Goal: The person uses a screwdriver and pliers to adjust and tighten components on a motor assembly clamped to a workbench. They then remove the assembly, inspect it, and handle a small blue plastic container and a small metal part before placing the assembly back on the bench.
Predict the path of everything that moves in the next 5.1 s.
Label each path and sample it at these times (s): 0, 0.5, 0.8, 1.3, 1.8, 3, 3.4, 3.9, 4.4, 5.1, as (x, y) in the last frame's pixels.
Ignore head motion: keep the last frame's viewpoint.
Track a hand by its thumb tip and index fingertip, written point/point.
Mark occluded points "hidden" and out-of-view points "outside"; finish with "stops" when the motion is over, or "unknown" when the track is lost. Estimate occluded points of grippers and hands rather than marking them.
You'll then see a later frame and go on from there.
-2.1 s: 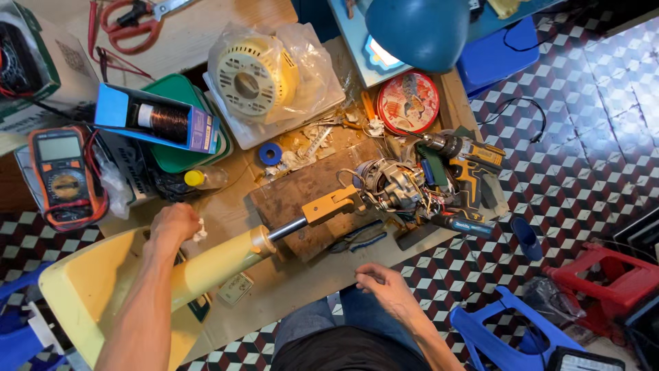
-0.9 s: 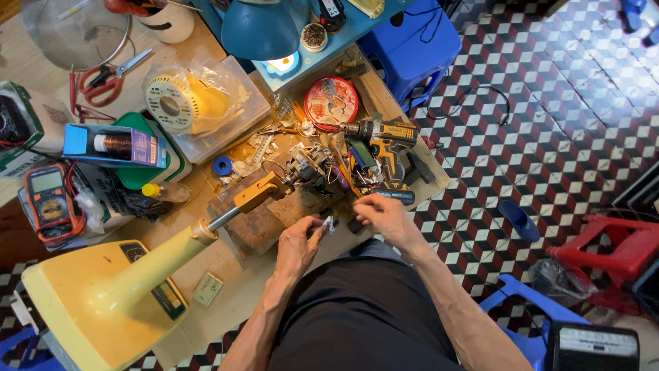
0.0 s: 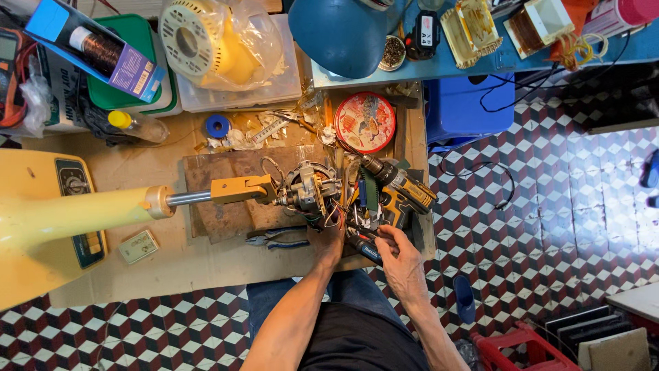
purple-handled screwdriver: hidden (294, 258) (217, 281) (179, 244) (196, 230) (197, 227) (193, 226) (200, 229) (197, 239) (207, 254)
teal and black cordless screwdriver: (369, 250) (356, 248) (361, 270) stops
left hand: (336, 210)/(333, 208) (280, 275)/(280, 267) (176, 306)/(195, 292) (123, 256)/(155, 248) (160, 247)/(176, 231) (163, 226)/(180, 232) (146, 250)/(155, 224) (147, 243)/(165, 234) (152, 230)/(172, 247) (262, 215)/(269, 204)
right hand: (378, 240)/(381, 228) (370, 249)/(364, 249) (272, 264)/(267, 253) (234, 228)/(235, 213) (245, 211)/(244, 200) (228, 222)/(227, 205) (230, 217)/(224, 217) (224, 219)/(217, 220) (222, 227)/(215, 222) (236, 235)/(223, 236)

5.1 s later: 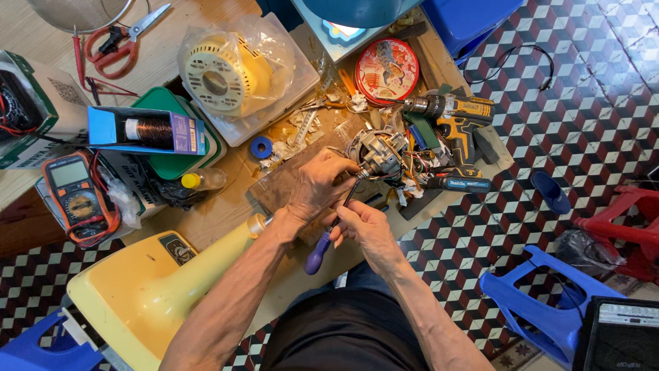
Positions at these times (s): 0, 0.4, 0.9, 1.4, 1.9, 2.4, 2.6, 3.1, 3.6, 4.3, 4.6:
purple-handled screwdriver: (329, 233) (321, 232) (312, 229) (313, 227) (318, 216) (320, 225) (320, 225) (318, 223) stops
left hand: (354, 180)/(356, 167) (352, 181)/(357, 170) (351, 183)/(355, 171) (347, 182)/(356, 171) (308, 224)/(302, 210) (318, 239)/(307, 228) (320, 239)/(310, 230) (310, 225)/(322, 237) (315, 229)/(308, 229) (306, 226)/(308, 238) (308, 228)/(312, 239)
right hand: (344, 206)/(332, 213) (337, 204)/(331, 215) (343, 197)/(332, 200) (341, 192)/(335, 199) (340, 189)/(335, 194) (399, 170)/(403, 158) (390, 163)/(395, 151) (389, 164)/(396, 153) (389, 165)/(396, 153) (378, 192)/(368, 190) (373, 183)/(369, 184)

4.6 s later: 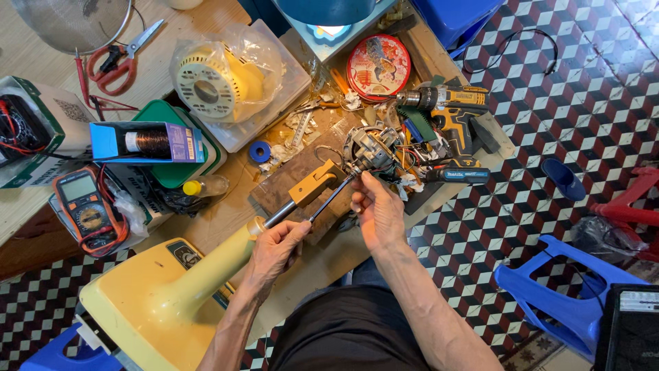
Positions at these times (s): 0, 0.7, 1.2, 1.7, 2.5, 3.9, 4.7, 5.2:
left hand: (304, 226)/(309, 237) (314, 237)/(305, 225) (305, 229)/(323, 241) (305, 234)/(303, 230) (297, 219)/(312, 234) (307, 228)/(305, 223) (315, 234)/(306, 226) (312, 222)/(312, 236)
right hand: (367, 178)/(363, 179) (386, 178)/(402, 142) (379, 177)/(389, 140) stops

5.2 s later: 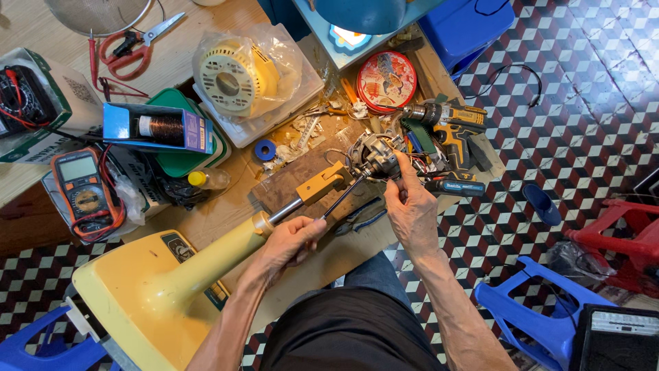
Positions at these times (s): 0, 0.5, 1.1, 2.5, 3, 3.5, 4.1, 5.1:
left hand: (319, 222)/(315, 236) (310, 218)/(317, 234) (309, 222)/(311, 228) (319, 226)/(310, 214) (321, 224)/(311, 207) (324, 222)/(316, 210) stops
right hand: (389, 183)/(398, 151) (390, 184)/(398, 151) (389, 183)/(399, 150) (389, 184)/(400, 149) (383, 162)/(389, 147) (385, 159)/(390, 149) (388, 171)/(394, 153) (367, 161)/(365, 169)

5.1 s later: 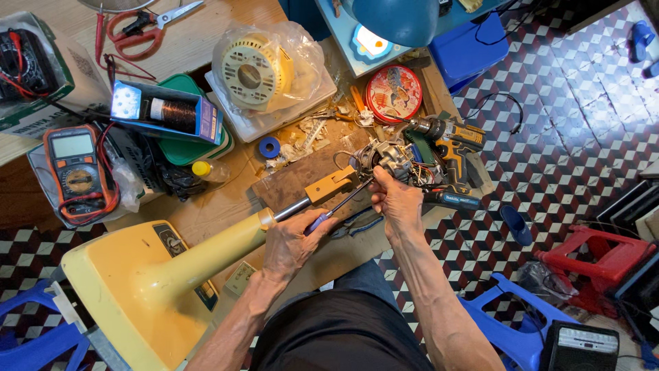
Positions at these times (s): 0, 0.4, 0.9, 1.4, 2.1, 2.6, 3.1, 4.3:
blue-handled pliers: (357, 223) (357, 223) (355, 239) (360, 227) (365, 228) (362, 210) stops
left hand: (334, 223)/(327, 213) (333, 225)/(320, 220) (330, 228)/(315, 225) (333, 225)/(321, 223) (334, 227)/(324, 223) (336, 229)/(325, 227) (335, 228)/(326, 222) (330, 222)/(328, 230)
right hand: (378, 169)/(374, 177) (374, 245)/(372, 239) (365, 247)/(363, 235) (354, 239)/(349, 236) (363, 235)/(352, 209) (356, 216)/(353, 198) (352, 209)/(351, 198) (349, 203)/(342, 208)

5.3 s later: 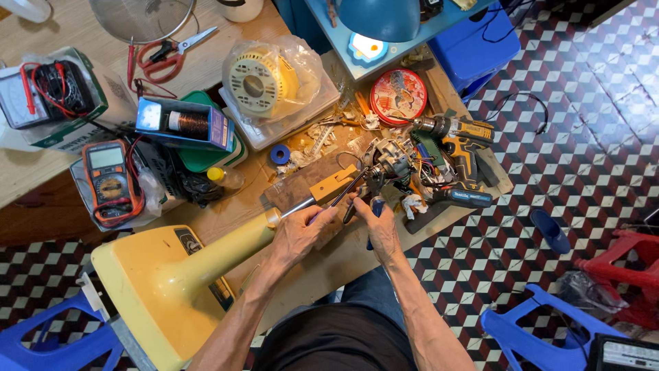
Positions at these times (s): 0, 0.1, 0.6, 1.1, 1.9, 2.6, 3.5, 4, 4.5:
purple-handled screwdriver: (327, 207) (326, 206) (325, 213) (373, 193) (375, 96) (363, 95) (365, 103) (365, 103) (352, 112)
blue-handled pliers: (368, 201) (367, 201) (382, 208) hidden hidden hidden hidden hidden hidden
left hand: (331, 212)/(327, 223) (331, 211)/(328, 218) (332, 219)/(334, 219) (379, 191)/(383, 184) (382, 168)/(369, 156) (382, 167)/(374, 159) (383, 166)/(375, 161) (388, 166)/(376, 160) (389, 166)/(376, 162)
right hand: (359, 200)/(353, 194) (360, 199)/(356, 191) (375, 222)/(386, 229) (406, 199)/(395, 180) (370, 89)/(371, 66) (359, 50)/(359, 54) (351, 65)/(352, 75) (352, 65)/(352, 77) (341, 100)/(346, 107)

